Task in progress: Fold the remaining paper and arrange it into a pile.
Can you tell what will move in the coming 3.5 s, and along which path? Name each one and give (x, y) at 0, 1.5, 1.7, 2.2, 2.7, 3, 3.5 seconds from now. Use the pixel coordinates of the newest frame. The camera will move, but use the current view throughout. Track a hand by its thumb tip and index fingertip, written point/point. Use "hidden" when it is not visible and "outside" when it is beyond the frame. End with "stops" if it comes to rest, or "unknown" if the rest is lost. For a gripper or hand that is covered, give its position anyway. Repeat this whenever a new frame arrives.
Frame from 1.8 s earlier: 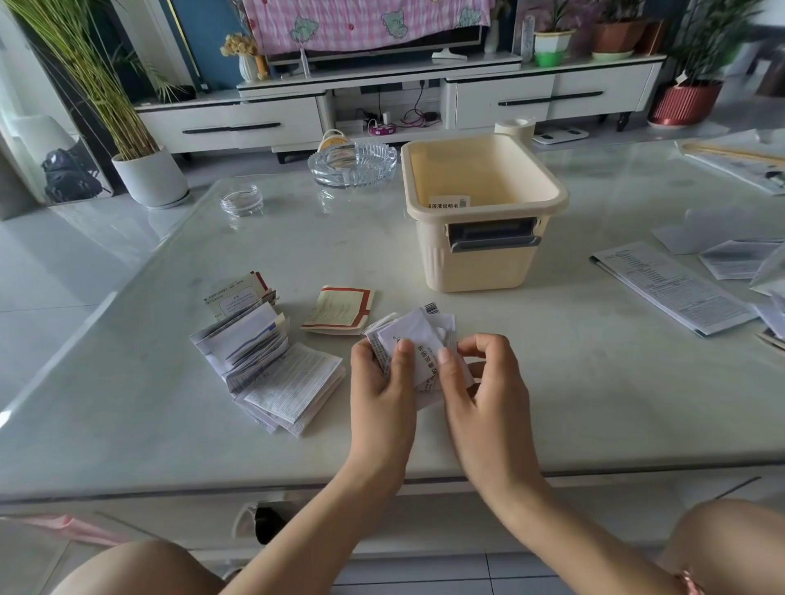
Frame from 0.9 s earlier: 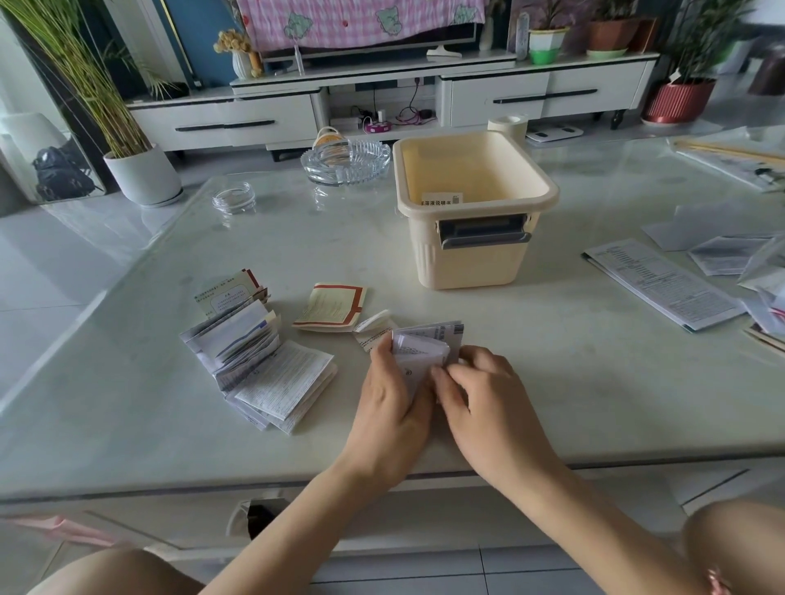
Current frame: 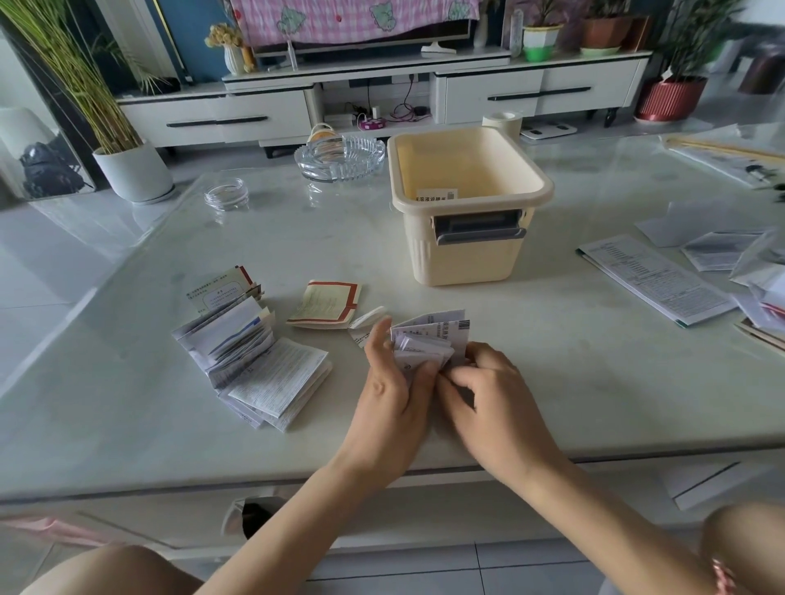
stack of folded paper leaflets: (429, 345) (458, 336) (465, 337) (465, 336) (456, 341) (434, 332) (405, 348)
small printed paper slip: (367, 324) hidden (374, 320) (375, 317) (411, 362) (414, 362) (406, 337)
left hand: (432, 358)/(412, 325) (405, 316)/(401, 318) (379, 336)/(384, 330) (356, 380)/(369, 346) (380, 355)/(414, 348) (385, 357)/(404, 342) (412, 313)/(424, 317)
right hand: (435, 373)/(428, 393) (445, 349)/(440, 330) (455, 348)/(451, 332) (456, 349)/(455, 336) (451, 353)/(455, 313) (438, 361)/(407, 356) (406, 337)/(408, 309)

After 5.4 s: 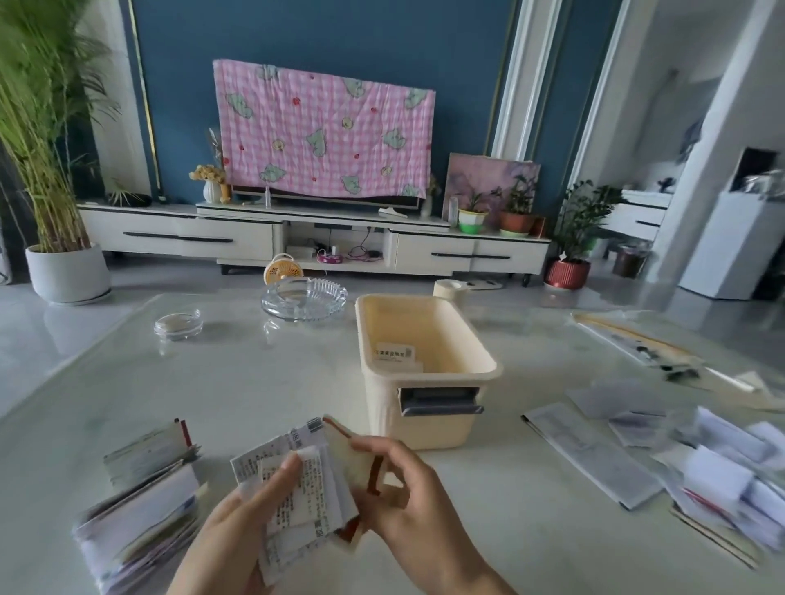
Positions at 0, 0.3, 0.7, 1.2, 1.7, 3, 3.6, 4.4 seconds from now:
stack of folded paper leaflets: hidden (356, 488) (373, 485) (378, 480) (386, 482) (401, 508) (394, 520) (280, 568)
small printed paper slip: hidden (353, 481) (376, 476) (380, 470) (381, 478) (386, 496) (388, 534) (275, 568)
cream leaflet with red border: (353, 472) (419, 491) (453, 470) (429, 491) (439, 498) (439, 544) (365, 537) (262, 526)
right hand: (337, 499)/(342, 447) (392, 473)/(404, 491) (444, 475)/(450, 407) (421, 477)/(423, 462) (436, 476)/(410, 445) (412, 489)/(410, 496) (391, 556)/(389, 534) outside/(246, 589)

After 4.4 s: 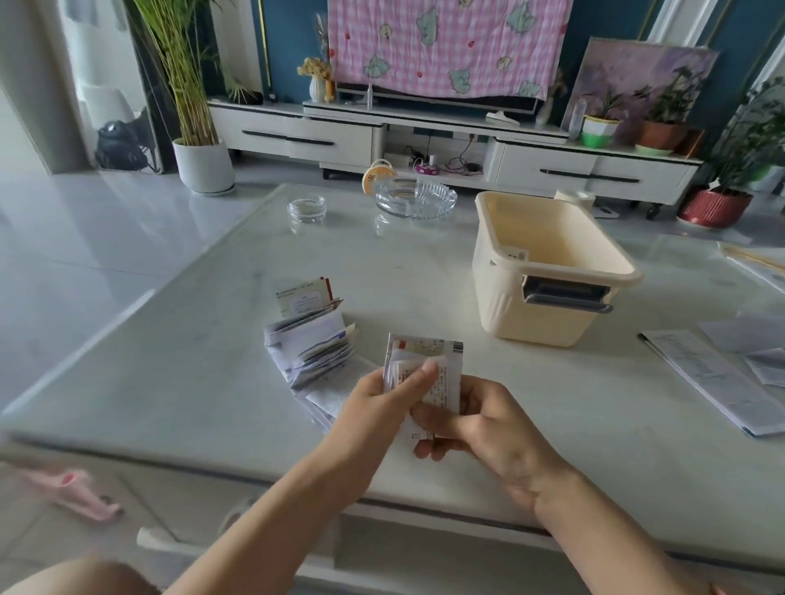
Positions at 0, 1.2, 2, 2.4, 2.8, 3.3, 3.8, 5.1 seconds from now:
stack of folded paper leaflets: (423, 383) (348, 368) (318, 368) (256, 365) (283, 358) (295, 357) (319, 363) (423, 389)
small printed paper slip: (420, 382) (346, 364) (322, 368) (259, 364) (283, 354) (297, 354) (321, 360) (417, 374)
cream leaflet with red border: (413, 348) (325, 332) (297, 338) (224, 342) (252, 332) (267, 331) (295, 336) hidden
large folded white printed leaflets: (340, 388) (417, 372) (350, 359) (290, 353) (316, 349) (325, 344) (346, 355) hidden
folded white paper with printed edge: hidden hidden hidden (327, 401) (337, 399) (343, 422) (360, 427) (498, 310)
left hand: (440, 364)/(454, 384) (355, 330)/(369, 328) (319, 351)/(342, 355) (256, 331)/(276, 328) (284, 323)/(305, 320) (299, 320)/(322, 320) (324, 328)/(306, 309) (440, 358)/(420, 346)
right hand: (408, 406)/(396, 391) (422, 357)/(390, 353) (383, 365)/(373, 379) (360, 419)/(336, 395) (319, 458)/(320, 378) (339, 448)/(342, 434) (356, 407)/(365, 397) (495, 310)/(508, 306)

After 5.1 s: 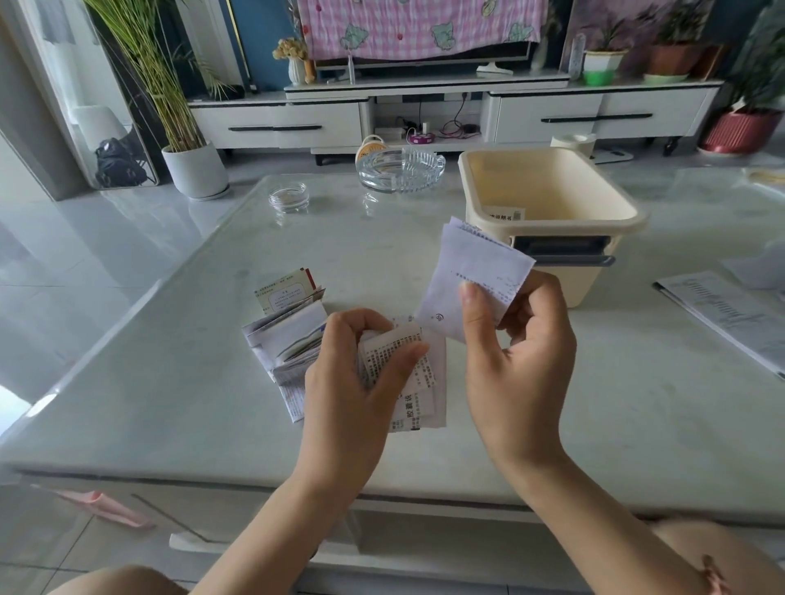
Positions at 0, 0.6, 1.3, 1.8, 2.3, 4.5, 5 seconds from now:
stack of folded paper leaflets: (402, 378) (398, 383) (398, 351) (442, 338) (464, 341) (474, 355) (468, 360)
small printed paper slip: (395, 362) (390, 362) (388, 343) (432, 334) (462, 331) (470, 350) (465, 354)
folded white paper with printed edge: (475, 281) (441, 301) hidden hidden hidden hidden hidden
left hand: (420, 341)/(392, 331) (400, 340)/(374, 337) (395, 321)/(378, 321) (450, 300)/(439, 321) (407, 304)/(410, 299) (424, 348)/(412, 325) (324, 353)/(312, 326)
right hand: (472, 282)/(486, 275) (432, 297)/(448, 304) (396, 347)/(391, 303) (452, 308)/(455, 333) (448, 328)/(452, 328) (462, 348)/(459, 328) (457, 350)/(454, 339)

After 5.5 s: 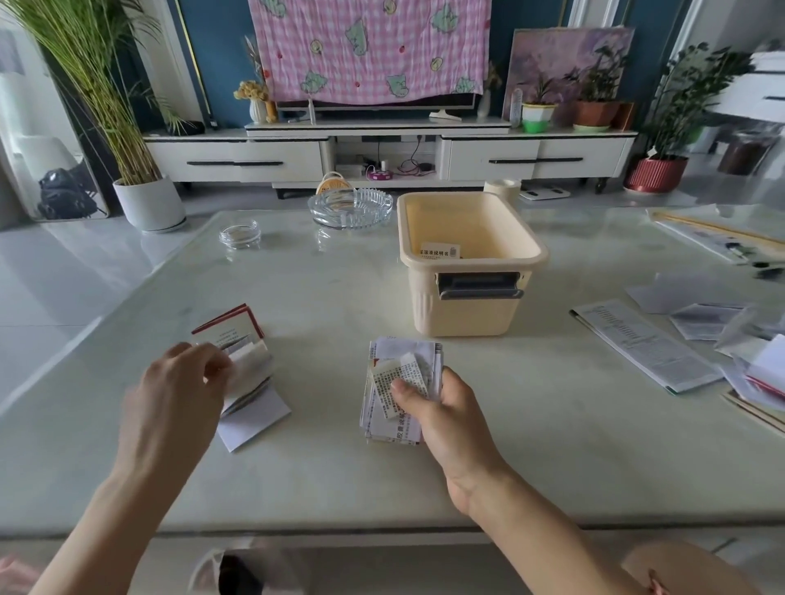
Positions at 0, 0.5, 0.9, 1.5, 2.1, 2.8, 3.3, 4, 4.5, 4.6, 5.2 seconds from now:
stack of folded paper leaflets: (402, 390) (435, 355) (413, 377) (351, 417) (117, 406) (198, 394) (303, 381) (318, 402) (310, 404) (300, 399) (304, 416)
small printed paper slip: (400, 384) (441, 350) (418, 370) (347, 408) (128, 412) (204, 394) (311, 381) (325, 394) (314, 392) (303, 389) (313, 384)
folded leaflet with blue and yellow stripe: (247, 367) (346, 343) hidden hidden hidden hidden hidden hidden hidden hidden hidden
small folded white paper: (253, 420) (253, 420) (253, 420) (253, 420) (253, 420) (330, 368) (347, 361) (359, 323) (362, 333) (366, 327) (309, 401)
left hand: (220, 364)/(225, 369) (329, 337)/(334, 349) (381, 348)/(395, 376) (370, 389)/(389, 397) (110, 362)/(136, 350) (198, 351)/(224, 340) (306, 345)/(337, 338) (331, 366)/(364, 366) (322, 370)/(345, 364) (312, 364)/(335, 356) (298, 355)/(331, 372)
right hand: (391, 381)/(389, 369) (443, 352)/(416, 324) (407, 369)/(414, 347) (344, 404)/(326, 393) (252, 407)/(243, 357) (348, 354)/(338, 353) (352, 337)/(336, 357) (373, 324)/(379, 323) (378, 331)/(383, 332) (380, 331)/(381, 324) (318, 395)/(321, 385)

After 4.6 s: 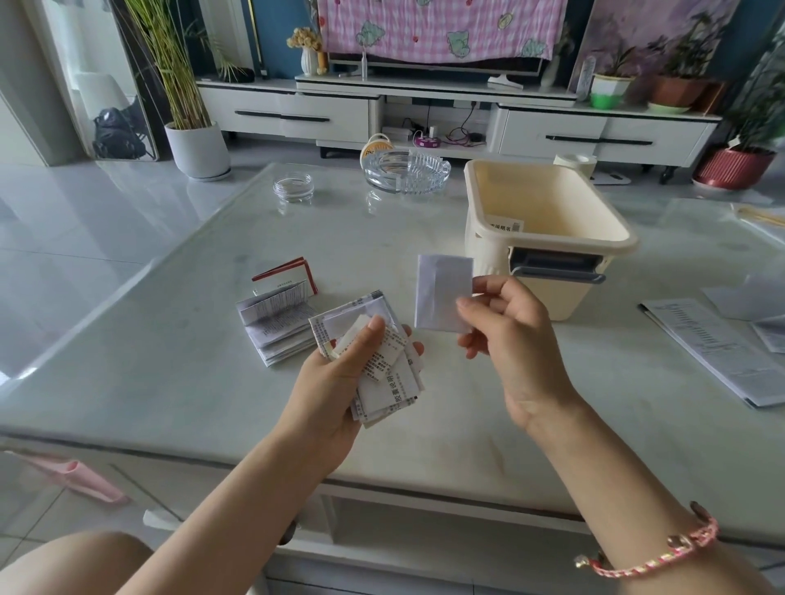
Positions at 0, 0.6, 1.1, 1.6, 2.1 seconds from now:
stack of folded paper leaflets: (368, 358) (367, 376) (404, 368) (425, 355) (429, 359)
small printed paper slip: (372, 348) (377, 344) (381, 341) (414, 339) (432, 343)
small folded white paper: (443, 293) (374, 361) (411, 362) (421, 371) (432, 375)
left hand: (386, 324)/(403, 320) (365, 314)/(397, 336) (425, 356)/(430, 339) (449, 368)/(418, 312) (418, 321)/(426, 332)
right hand: (453, 300)/(457, 293) (381, 356)/(384, 347) (412, 370)/(439, 326) (416, 374)/(425, 339) (417, 372)/(424, 343)

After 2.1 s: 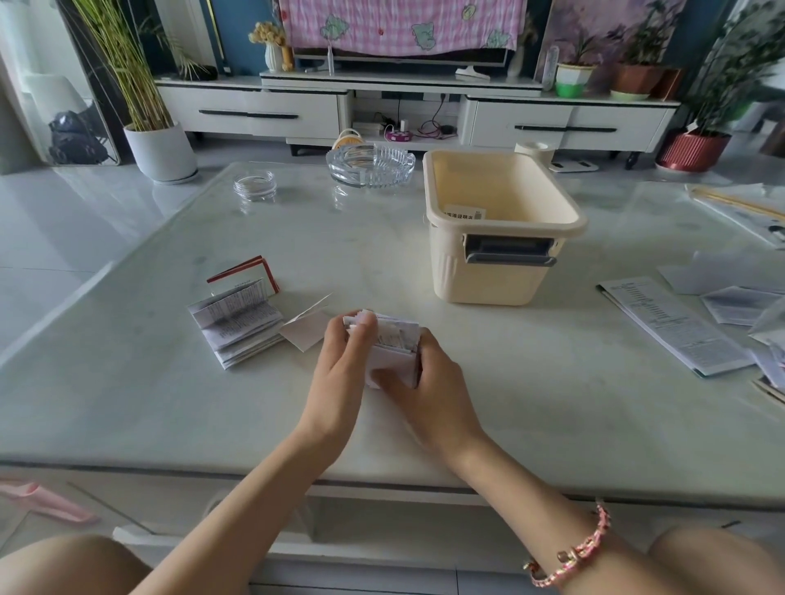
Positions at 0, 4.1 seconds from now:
half-open folded white slip: (305, 326) (170, 364)
folded grey-white printed leaflet: (235, 317) (259, 275)
left hand: (372, 312)/(382, 323) (140, 323)/(177, 305)
right hand: (376, 364)/(383, 334) (288, 264)/(277, 272)

